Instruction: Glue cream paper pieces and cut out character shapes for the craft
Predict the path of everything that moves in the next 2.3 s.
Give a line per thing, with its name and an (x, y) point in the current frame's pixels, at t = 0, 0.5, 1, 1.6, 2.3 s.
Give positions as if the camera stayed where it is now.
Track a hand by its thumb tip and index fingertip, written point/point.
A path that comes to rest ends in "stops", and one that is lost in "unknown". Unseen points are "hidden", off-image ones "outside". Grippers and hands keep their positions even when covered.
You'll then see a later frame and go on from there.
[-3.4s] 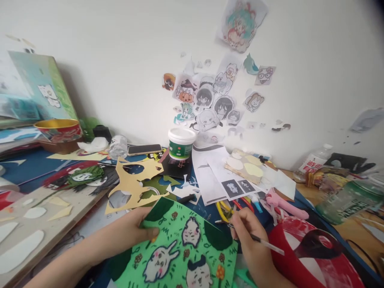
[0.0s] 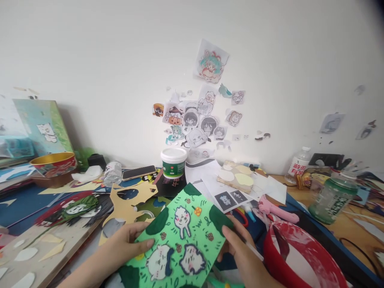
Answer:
green felt character picture: (175, 240) (185, 225) (175, 260) (172, 269) (171, 269)
thin craft knife: (249, 246) (253, 244) (260, 257) (232, 257) (230, 261)
left hand: (159, 238)/(164, 230) (155, 220)/(163, 212) (158, 243)/(155, 238) (156, 255)/(153, 246) (159, 253)/(155, 251)
right hand: (223, 226)/(217, 217) (226, 219)/(227, 211) (241, 223)/(226, 232) (206, 252)/(223, 273) (205, 251)/(225, 274)

